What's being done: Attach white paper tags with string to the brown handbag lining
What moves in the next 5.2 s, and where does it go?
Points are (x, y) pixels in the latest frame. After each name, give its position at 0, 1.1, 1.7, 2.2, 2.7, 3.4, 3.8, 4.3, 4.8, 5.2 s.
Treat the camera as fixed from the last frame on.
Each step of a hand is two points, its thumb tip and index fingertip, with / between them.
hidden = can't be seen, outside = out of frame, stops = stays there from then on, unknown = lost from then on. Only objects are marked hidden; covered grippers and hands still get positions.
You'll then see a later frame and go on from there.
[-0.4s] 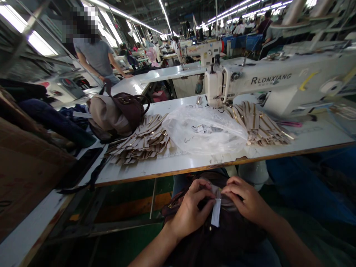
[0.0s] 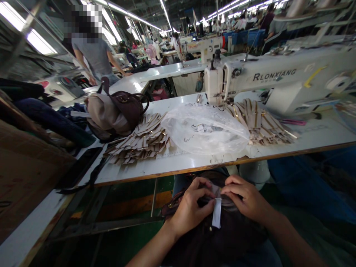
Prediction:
white paper tag: (217, 213) (219, 214) (219, 214) (219, 213) (221, 218) (218, 211) (215, 200) (216, 209) stops
needle with string: (220, 194) (218, 195) (219, 194) (216, 199) (218, 203) (218, 198) (209, 221) (224, 236) (242, 254) (223, 201)
right hand: (228, 191)/(222, 196) (228, 192)/(219, 198) (221, 192)/(221, 196) (221, 199)/(221, 203) (227, 213)/(218, 212) (227, 208)/(219, 203) (222, 224)/(214, 229) unknown

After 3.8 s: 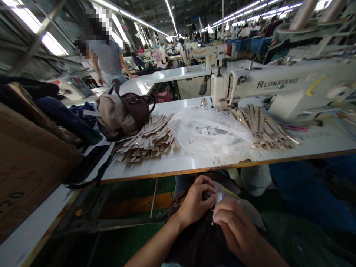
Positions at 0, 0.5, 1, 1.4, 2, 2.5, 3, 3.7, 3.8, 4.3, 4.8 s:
white paper tag: (219, 200) (219, 209) (220, 209) (220, 210) (221, 209) (220, 211) (221, 212) stops
needle with string: (214, 218) (228, 233) (245, 251) (226, 202) (225, 202) (225, 204) (223, 200) (222, 197) (222, 196) (274, 176) (312, 164)

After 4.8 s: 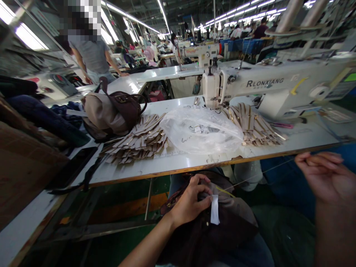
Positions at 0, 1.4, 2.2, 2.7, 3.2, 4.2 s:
needle with string: (295, 158) (216, 190) stops
right hand: (329, 161)/(340, 161) (223, 187)/(219, 191) (222, 189)/(218, 193) (221, 189)/(217, 193) (220, 189)/(216, 193) (219, 192)/(215, 193)

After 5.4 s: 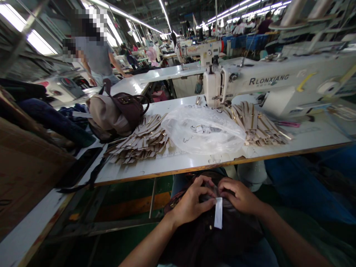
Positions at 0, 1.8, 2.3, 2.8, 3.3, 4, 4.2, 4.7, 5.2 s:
needle with string: (218, 193) hidden (224, 194) (222, 200) (222, 200) (220, 200) (219, 198) (221, 197) (219, 191)

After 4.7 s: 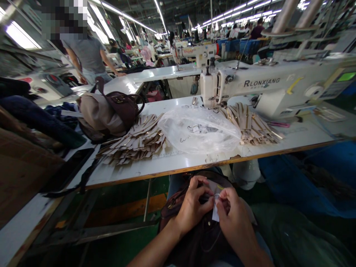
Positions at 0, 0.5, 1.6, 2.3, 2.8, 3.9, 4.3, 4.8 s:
brown handbag with beige lining: (210, 225) (209, 225) (211, 225) (209, 226) (210, 226) (211, 224) (212, 224) (212, 214)
needle with string: (217, 195) (216, 189) (246, 182) (216, 202) (221, 203) (280, 136) (277, 135) (288, 130)
right hand: (219, 200)/(220, 199) (214, 191)/(215, 196) (251, 174)/(246, 171) (217, 205)/(217, 208) (224, 207)/(220, 208) (313, 131)/(329, 120) (293, 138)/(297, 134) (320, 141)/(319, 139)

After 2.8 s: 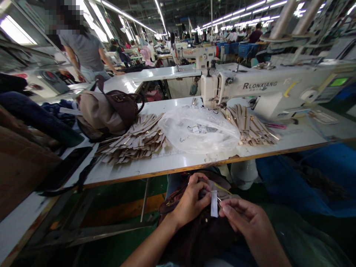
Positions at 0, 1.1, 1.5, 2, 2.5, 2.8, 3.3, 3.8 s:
brown handbag with beige lining: (209, 224) (210, 222) (211, 221) (211, 212) (214, 204) stops
needle with string: (220, 200) (277, 136) (274, 135) (285, 131) (257, 145) (229, 163) (138, 155) (37, 134)
pink thread snips: (276, 126) (276, 126) (276, 126) (276, 126) (276, 126) (276, 126) (279, 125) (315, 130)
left hand: (210, 195)/(212, 194) (210, 197)/(213, 195) (212, 198)/(214, 194) (216, 198)/(219, 196) (248, 192)/(257, 217) (239, 182)/(230, 167) (147, 160)/(160, 169) (80, 153)/(102, 161)
right hand: (224, 205)/(219, 206) (308, 132)/(322, 121) (289, 139)/(293, 134) (313, 141)/(313, 139) (264, 145)/(259, 150) (242, 165)/(238, 167) (282, 126)/(277, 124) (278, 139)/(272, 141)

